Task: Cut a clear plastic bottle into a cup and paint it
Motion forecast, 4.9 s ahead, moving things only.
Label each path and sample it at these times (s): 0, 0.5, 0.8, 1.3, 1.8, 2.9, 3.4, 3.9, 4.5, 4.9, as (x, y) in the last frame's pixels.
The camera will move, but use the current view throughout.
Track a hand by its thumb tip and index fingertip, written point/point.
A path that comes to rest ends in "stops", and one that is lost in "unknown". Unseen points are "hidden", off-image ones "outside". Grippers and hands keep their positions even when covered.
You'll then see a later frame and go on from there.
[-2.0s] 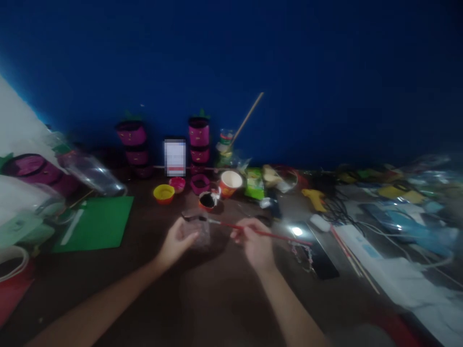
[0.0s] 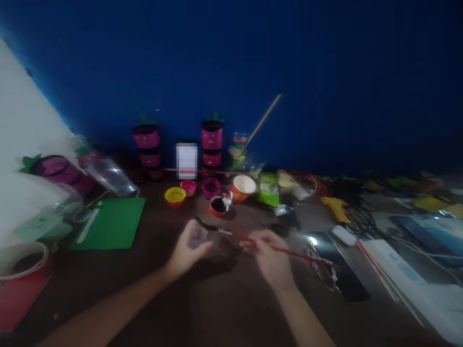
long red paintbrush: (273, 248) (271, 247) (272, 245) (272, 242) (272, 239) (273, 243) (275, 237) (268, 240) (269, 237) (274, 236)
left hand: (210, 242)/(204, 225) (210, 242)/(204, 225) (210, 241)/(204, 226) (209, 239)/(203, 225) (208, 235)/(203, 225) (207, 235)/(203, 225) (201, 233)/(201, 226) (207, 234)/(203, 225) (206, 233)/(203, 226) (201, 231)/(201, 224)
right hand: (255, 239)/(254, 241) (251, 237)/(251, 239) (250, 235)/(250, 237) (253, 232)/(252, 234) (254, 231)/(254, 233) (253, 232)/(252, 234) (258, 229)/(258, 231) (255, 230)/(249, 236) (254, 226)/(249, 232) (263, 225)/(258, 229)

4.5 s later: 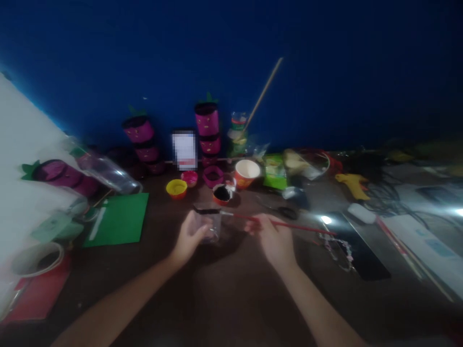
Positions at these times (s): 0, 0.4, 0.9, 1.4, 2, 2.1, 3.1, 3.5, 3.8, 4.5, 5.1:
long red paintbrush: (275, 223) (280, 222) (273, 225) (274, 222) (280, 228) (280, 230) (267, 221) (274, 217) (289, 215) (269, 212) (275, 213)
left hand: (208, 223)/(206, 216) (203, 221)/(204, 214) (205, 226)/(206, 215) (204, 228)/(206, 216) (201, 230)/(209, 223) (201, 230)/(209, 223) (199, 231)/(209, 215) (196, 229)/(210, 216) (192, 224)/(211, 220) (202, 227)/(209, 215) (209, 228)/(211, 216)
right hand: (258, 213)/(253, 218) (268, 211)/(263, 215) (259, 216)/(255, 222) (263, 213)/(259, 218) (267, 220)/(262, 221) (263, 222)/(259, 223) (260, 212)/(252, 220) (265, 207)/(258, 213) (271, 204)/(266, 205) (240, 201)/(238, 199) (269, 206)/(266, 208)

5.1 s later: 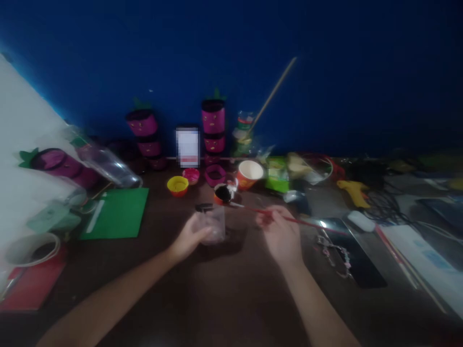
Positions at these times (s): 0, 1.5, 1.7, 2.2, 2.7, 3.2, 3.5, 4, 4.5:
long red paintbrush: (278, 216) (285, 218) (281, 226) (282, 234) (283, 232) (284, 226) (278, 226) (274, 221) (277, 219)
left hand: (210, 227)/(212, 215) (212, 232)/(207, 213) (215, 233)/(204, 212) (216, 233)/(204, 212) (215, 231)/(203, 212) (210, 230)/(203, 211) (211, 232)/(204, 211) (206, 234)/(204, 212) (198, 229)/(209, 214)
right hand: (273, 209)/(269, 211) (277, 211)/(273, 212) (268, 215)/(261, 219) (259, 222)/(253, 223) (263, 220)/(257, 222) (267, 215)/(261, 219) (262, 216)/(256, 220) (271, 212)/(264, 218) (276, 210)/(268, 217)

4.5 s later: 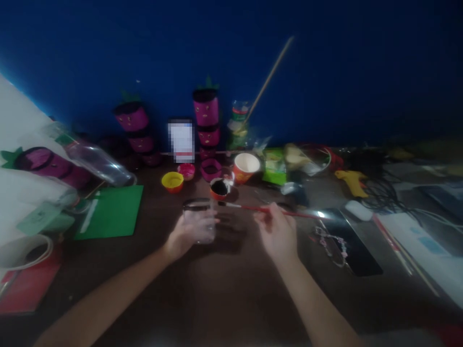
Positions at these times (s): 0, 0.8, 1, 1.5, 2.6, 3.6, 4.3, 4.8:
long red paintbrush: (273, 212) (273, 212) (271, 214) (269, 212) (264, 213) (265, 210) (269, 201) (271, 202)
left hand: (193, 225)/(204, 209) (194, 228)/(208, 212) (194, 227)/(210, 213) (192, 227)/(212, 215) (199, 230)/(213, 219) (198, 233)/(214, 221) (189, 222)/(206, 211) (187, 219)/(206, 205)
right hand: (272, 203)/(264, 210) (271, 203)/(265, 210) (271, 206)/(263, 212) (267, 204)/(261, 209) (269, 208)/(260, 211) (263, 205)/(259, 209) (259, 195)/(255, 195) (243, 193)/(240, 193)

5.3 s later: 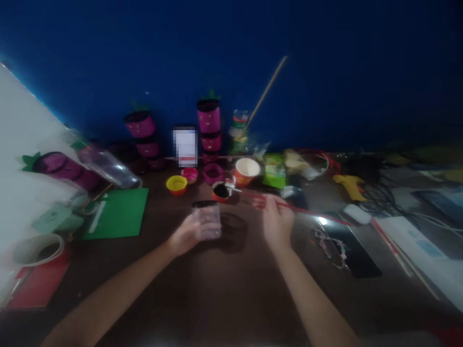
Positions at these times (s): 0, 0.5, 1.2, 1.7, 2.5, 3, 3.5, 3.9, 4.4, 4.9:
long red paintbrush: (277, 203) (275, 211) (273, 211) (283, 209) (279, 219) (279, 214) (270, 210) (271, 208) (273, 215) (270, 215)
left hand: (200, 223)/(211, 209) (205, 227)/(214, 212) (205, 228)/(214, 213) (205, 227)/(208, 210) (210, 231)/(203, 208) (209, 231)/(203, 207) (207, 232)/(205, 206) (195, 224)/(208, 208) (202, 230)/(213, 213) (202, 232)/(214, 214)
right hand: (268, 194)/(263, 196) (266, 205)/(262, 209) (261, 205)/(259, 209) (276, 201)/(274, 208) (260, 210)/(256, 215) (266, 206)/(261, 212) (268, 202)/(264, 210) (268, 200)/(266, 207) (269, 206)/(265, 213) (263, 205)/(259, 214)

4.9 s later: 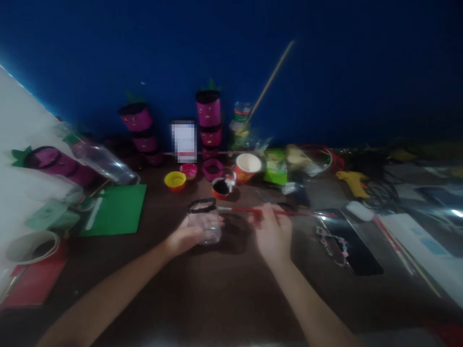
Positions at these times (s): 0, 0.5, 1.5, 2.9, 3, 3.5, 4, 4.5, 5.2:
long red paintbrush: (272, 212) (272, 212) (278, 218) (280, 215) (282, 217) (286, 221) (288, 220) (293, 223) (298, 224)
left hand: (200, 229)/(214, 211) (200, 229)/(213, 212) (209, 229)/(211, 205) (204, 223)/(210, 209) (205, 223)/(209, 208) (208, 227)/(204, 207) stops
right hand: (265, 203)/(260, 211) (268, 203)/(263, 211) (259, 208)/(254, 215) (272, 205)/(267, 213) (271, 207)/(265, 214) (264, 212)/(258, 216) (269, 210)/(263, 215) (269, 212)/(264, 217) (275, 212)/(268, 216)

